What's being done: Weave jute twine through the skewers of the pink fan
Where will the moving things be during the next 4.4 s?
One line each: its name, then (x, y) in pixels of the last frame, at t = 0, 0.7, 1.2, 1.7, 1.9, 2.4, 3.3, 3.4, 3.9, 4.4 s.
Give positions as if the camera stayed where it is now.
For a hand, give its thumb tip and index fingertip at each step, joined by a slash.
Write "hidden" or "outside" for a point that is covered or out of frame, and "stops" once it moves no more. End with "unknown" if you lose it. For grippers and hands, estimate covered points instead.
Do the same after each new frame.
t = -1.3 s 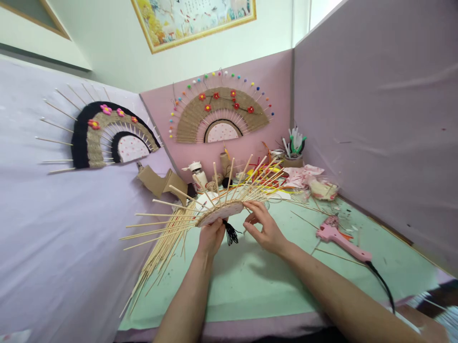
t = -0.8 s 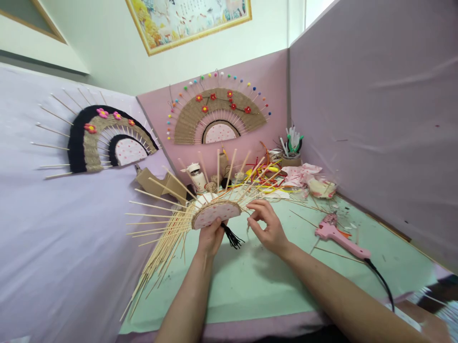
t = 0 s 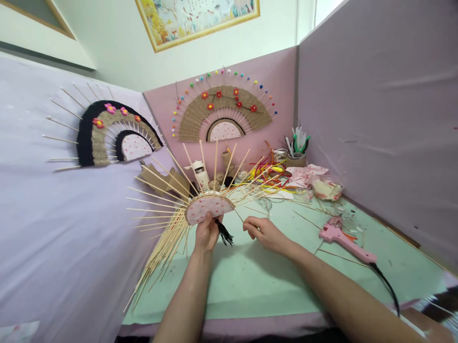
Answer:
pink fan with skewers and black tassel: (209, 206) (202, 203) (211, 206) (208, 206) (204, 205) (205, 205) (212, 205) (212, 205) (211, 204) (195, 203)
jute twine strand: (242, 220) (262, 195) (271, 190) (269, 191) (262, 197) (240, 237) (243, 226) (244, 227) (244, 215) (256, 199)
left hand: (209, 209)/(208, 204) (203, 208)/(199, 203) (214, 212)/(210, 204) (212, 210)/(207, 203) (209, 210)/(201, 202) (208, 209)/(204, 203) (214, 211)/(212, 203) (213, 210)/(212, 203) (211, 210)/(208, 202) (198, 207)/(192, 200)
right hand: (245, 225)/(245, 233) (275, 194)/(276, 192) (287, 188)/(288, 184) (284, 189)/(283, 188) (272, 197)/(271, 198) (247, 241)/(245, 248) (243, 228)/(239, 216) (245, 225)/(240, 215) (249, 219)/(241, 215) (266, 202)/(267, 202)

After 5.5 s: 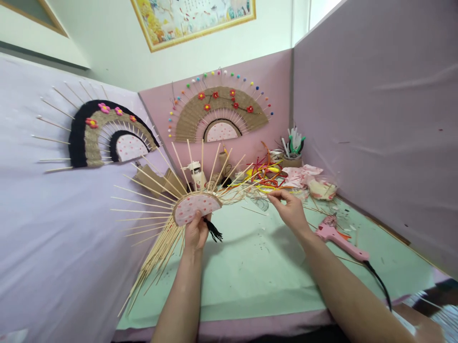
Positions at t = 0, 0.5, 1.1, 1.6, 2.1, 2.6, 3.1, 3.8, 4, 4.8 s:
pink fan with skewers and black tassel: (196, 205) (204, 205) (212, 205) (223, 207) (227, 209) (229, 210) (218, 205) stops
jute twine strand: (258, 196) (234, 239) (243, 250) (248, 247) (251, 244) (252, 246) (253, 242) (254, 237) stops
left hand: (200, 209)/(193, 203) (206, 209)/(204, 202) (211, 211)/(210, 202) (220, 215)/(219, 205) (223, 216)/(224, 207) (224, 216)/(227, 207) (217, 212)/(216, 204) (219, 212)/(214, 203) (220, 213)/(215, 203) (216, 211)/(212, 202)
right hand: (269, 196)/(268, 197) (240, 248)/(239, 254) (240, 228)/(240, 214) (250, 219)/(247, 214) (248, 221)/(247, 219) (251, 217)/(250, 215) (248, 215)/(245, 213) (246, 215)/(246, 213) (246, 215)/(245, 215) (244, 222)/(241, 222)

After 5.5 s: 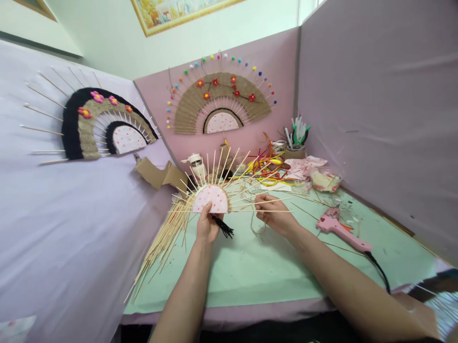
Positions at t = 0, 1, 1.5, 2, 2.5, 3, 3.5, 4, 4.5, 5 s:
pink fan with skewers and black tassel: (211, 197) (199, 198) (226, 199) (250, 206) (225, 196) (228, 197) (236, 200) (240, 201) stops
jute twine strand: (253, 217) (260, 196) (252, 203) (268, 202) (251, 216) (253, 217) (253, 215) (255, 215) (258, 212) (260, 210)
left hand: (212, 203)/(209, 197) (201, 201)/(198, 198) (224, 203)/(225, 197) (246, 209)/(249, 203) (226, 201)/(224, 196) (228, 202)/(229, 195) (234, 204)/(241, 202) (236, 204)/(246, 205) (237, 206)/(248, 205) (238, 207)/(254, 206)
right hand: (255, 201)/(258, 202) (276, 189)/(278, 188) (254, 201)/(257, 199) (256, 201)/(259, 198) (253, 206)/(251, 206) (251, 209)/(250, 204) (251, 214)/(251, 210) (252, 214)/(255, 216) (257, 205)/(259, 208) (258, 202)/(260, 205)

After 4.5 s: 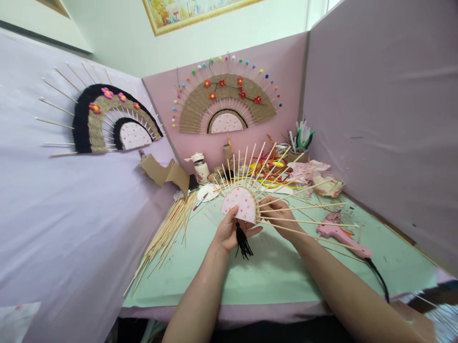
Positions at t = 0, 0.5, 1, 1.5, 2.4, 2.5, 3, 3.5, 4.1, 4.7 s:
pink fan with skewers and black tassel: (241, 202) (243, 202) (239, 204) (232, 203) (218, 198) (217, 198) (218, 197) (217, 197) (243, 211) (251, 216)
jute twine strand: (260, 212) (261, 211) (259, 209) (259, 211) (265, 202) (267, 200) (274, 199) (276, 198) (273, 200) (280, 201)
left hand: (238, 206)/(250, 205) (240, 207)/(256, 207) (238, 207)/(244, 207) (240, 214)/(243, 209) (229, 206)/(231, 202) (227, 205)/(229, 202) (228, 207)/(230, 202) (226, 205)/(227, 201) (245, 225)/(257, 218) (256, 234)/(269, 223)
right hand: (259, 206)/(261, 209) (260, 203)/(261, 206) (257, 206)/(258, 207) (254, 209)/(254, 211) (280, 188)/(280, 186) (287, 184)/(287, 185) (298, 183)/(301, 181) (297, 185)/(298, 180) (281, 186)/(286, 185) (284, 185)/(288, 184)

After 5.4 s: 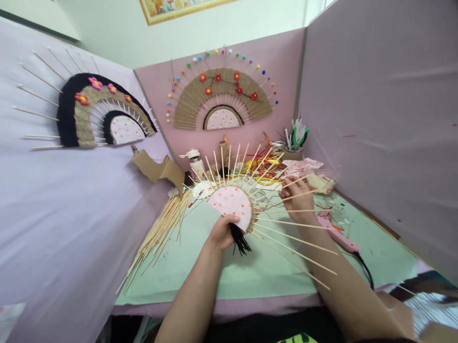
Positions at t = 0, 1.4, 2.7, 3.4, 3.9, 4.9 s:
pink fan with skewers and black tassel: (233, 205) (231, 210) (226, 207) (223, 205) (246, 225) (237, 217)
left hand: (240, 219)/(248, 208) (231, 224)/(246, 213) (225, 221)/(238, 201) (221, 219)/(235, 201) (238, 242)/(262, 224) (235, 234)/(252, 212)
right hand: (283, 180)/(288, 180) (276, 183)/(281, 182) (283, 179)/(287, 179) (290, 178)/(294, 176) (269, 186)/(274, 186) (277, 182)/(281, 182)

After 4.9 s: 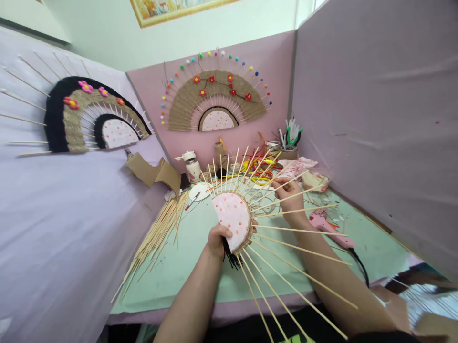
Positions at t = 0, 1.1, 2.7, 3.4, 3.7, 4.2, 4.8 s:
pink fan with skewers and black tassel: (233, 218) (225, 211) (233, 218) (223, 219) (224, 203) (226, 180) (222, 180)
jute twine strand: (265, 197) (265, 198) (253, 196) (233, 197) (278, 205) stops
left hand: (231, 235)/(249, 212) (225, 223)/(240, 202) (226, 223)/(245, 207) (216, 222)/(236, 207) unknown
right hand: (272, 182)/(276, 182) (289, 175)/(292, 173) (256, 183)/(260, 182) (231, 194)/(229, 196) (226, 201)/(222, 202) (245, 182)/(245, 178) (240, 185)/(242, 182)

